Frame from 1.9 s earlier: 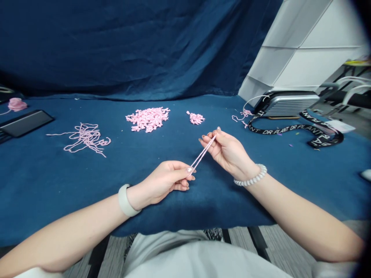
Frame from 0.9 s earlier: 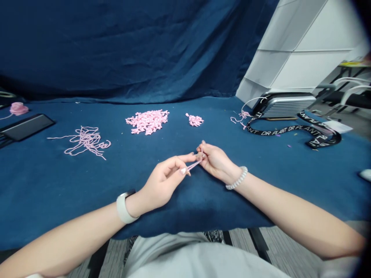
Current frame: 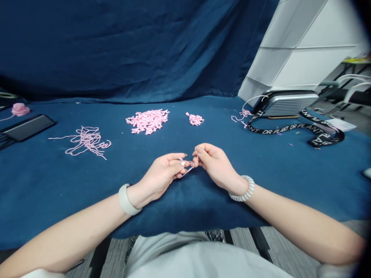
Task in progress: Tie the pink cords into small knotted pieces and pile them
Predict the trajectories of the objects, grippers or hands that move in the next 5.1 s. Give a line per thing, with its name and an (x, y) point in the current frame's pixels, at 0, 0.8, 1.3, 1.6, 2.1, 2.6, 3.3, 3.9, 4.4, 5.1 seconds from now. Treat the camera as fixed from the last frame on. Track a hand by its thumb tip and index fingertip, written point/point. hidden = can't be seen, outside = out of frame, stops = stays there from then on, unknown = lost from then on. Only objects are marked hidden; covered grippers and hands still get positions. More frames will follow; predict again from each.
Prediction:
left hand: (190, 163)/(187, 156) (188, 159)/(187, 163) (194, 168)/(190, 180) (193, 169)/(191, 177) (193, 168)/(190, 180) (194, 172)/(195, 181) (194, 172)/(190, 177) (197, 176)/(190, 182) stops
right hand: (195, 147)/(195, 155) (195, 151)/(194, 160) (189, 159)/(189, 167) (186, 162)/(186, 169) (187, 165)/(178, 165) (188, 172)/(186, 177) (187, 160)/(185, 167) (189, 156)/(202, 180) (190, 170)/(193, 174) (190, 160)/(196, 167)

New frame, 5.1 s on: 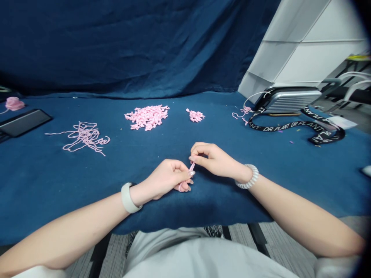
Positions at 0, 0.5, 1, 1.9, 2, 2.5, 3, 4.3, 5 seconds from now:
pink cord: (192, 168) (191, 173) (190, 169) (190, 162) (190, 161) (190, 158) (192, 172) (189, 162) (190, 169)
left hand: (196, 172)/(190, 179) (196, 175)/(192, 179) (195, 169)/(189, 174) (192, 165)/(187, 171) (191, 164)/(187, 170) (188, 167)/(190, 170) (190, 178)/(195, 184) (191, 161)/(189, 166) (194, 167)/(188, 171)
right hand: (190, 157)/(196, 164) (185, 164)/(198, 180) (186, 162)/(197, 171) (190, 156)/(195, 164) (190, 155)/(195, 162) (192, 148)/(199, 156) (185, 159)/(193, 169) (190, 154)/(194, 162) (190, 146)/(192, 165)

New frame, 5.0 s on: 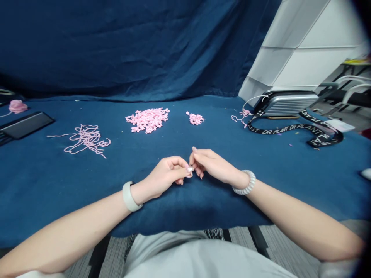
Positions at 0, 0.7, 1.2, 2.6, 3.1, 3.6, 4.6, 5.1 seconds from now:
pink cord: (190, 171) (190, 169) (187, 165) (184, 161) (184, 161) (184, 162) (187, 165) (189, 168)
left hand: (193, 170)/(188, 173) (191, 168)/(187, 170) (188, 162)/(185, 166) (186, 159)/(180, 164) (187, 160)/(181, 164) (187, 161)/(182, 165) (189, 162)/(183, 167) (192, 166)/(188, 170)
right hand: (190, 149)/(192, 167) (187, 162)/(194, 171) (187, 158)/(192, 166) (191, 165)/(188, 166) (192, 163)/(190, 167) (193, 162)/(191, 167) (190, 166)/(189, 168) (192, 167)/(192, 172)

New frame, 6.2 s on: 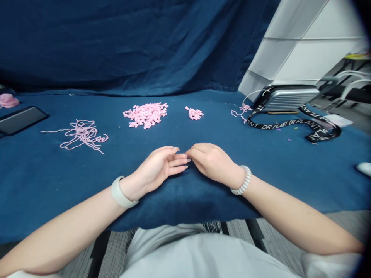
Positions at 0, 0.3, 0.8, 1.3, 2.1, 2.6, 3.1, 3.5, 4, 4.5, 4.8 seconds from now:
pink cord: (187, 155) (187, 150) (185, 153) (187, 152) (185, 151) (184, 153) (182, 150) (184, 152) stops
left hand: (179, 151)/(180, 151) (182, 153)/(184, 149) (187, 154)/(184, 150) (188, 156)/(185, 150) (187, 152)/(185, 153) (185, 154)/(183, 158) (178, 151)/(178, 154) (180, 153)/(180, 156) (182, 155)/(182, 157) (183, 154)/(181, 157) (182, 152)/(179, 156)
right hand: (192, 156)/(189, 160) (191, 150)/(186, 153) (185, 153)/(184, 155) (186, 152)/(186, 153) (186, 154)/(185, 154) (184, 155)/(182, 155) (186, 152)/(183, 153) (188, 147)/(183, 153) (185, 153)/(190, 160) (184, 155)/(186, 161) (188, 149)/(188, 155)

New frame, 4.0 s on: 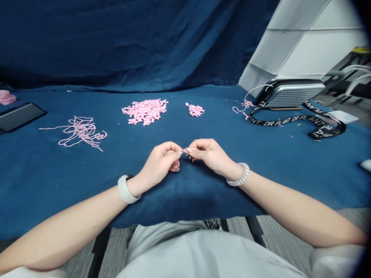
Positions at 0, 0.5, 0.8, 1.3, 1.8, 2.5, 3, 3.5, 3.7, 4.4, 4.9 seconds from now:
pink cord: (187, 151) (184, 152) (184, 150) (200, 118) (196, 109) hidden hidden hidden hidden hidden hidden
pink cord: hidden hidden hidden hidden hidden hidden hidden hidden (66, 128) (123, 124) (174, 126)
left hand: (181, 153)/(182, 155) (183, 151)/(181, 154) (182, 149)/(179, 153) (176, 144)/(182, 149) (178, 147)/(183, 152) (79, 117)/(79, 125) (71, 132)/(62, 127) (65, 127)/(63, 129) (51, 119)/(48, 118) (119, 98)/(113, 92) (148, 117)/(145, 97)
right hand: (185, 150)/(190, 158) (184, 153)/(186, 159) (188, 146)/(189, 153) (202, 116)/(202, 121) (198, 104)/(197, 109) (200, 106)/(204, 102) (199, 108)/(202, 105) (198, 109)/(200, 107) (197, 110)/(199, 108) (145, 125)/(143, 107) (190, 148)/(184, 154)

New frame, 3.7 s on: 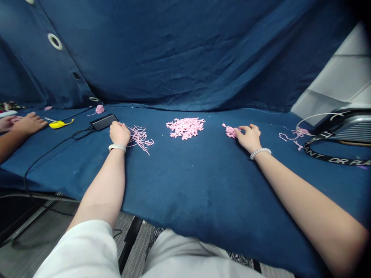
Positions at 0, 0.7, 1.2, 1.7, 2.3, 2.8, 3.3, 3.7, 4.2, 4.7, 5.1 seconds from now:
pink cord: (130, 133) (181, 137) (220, 145) (244, 144) (233, 160) (238, 177) (242, 186) (240, 169) (240, 183) (247, 181) (246, 179)
left hand: (125, 126)/(123, 125) (184, 119)/(180, 115) (203, 136)/(203, 120) (201, 135)/(200, 136) (211, 149)/(205, 159) (227, 169)/(225, 156) (241, 193)/(240, 200) (229, 170)/(228, 179) (220, 158)/(223, 159) (239, 187)/(234, 192) (238, 192)/(239, 205)
right hand: (236, 130)/(238, 129) (192, 140)/(191, 125) (232, 167)/(222, 173) (311, 143)/(307, 171) (269, 143)/(268, 156) (239, 166)/(232, 153) (256, 153)/(252, 142) (258, 149)/(255, 144) (236, 162)/(231, 154) (263, 149)/(257, 140) (256, 151)/(250, 143)

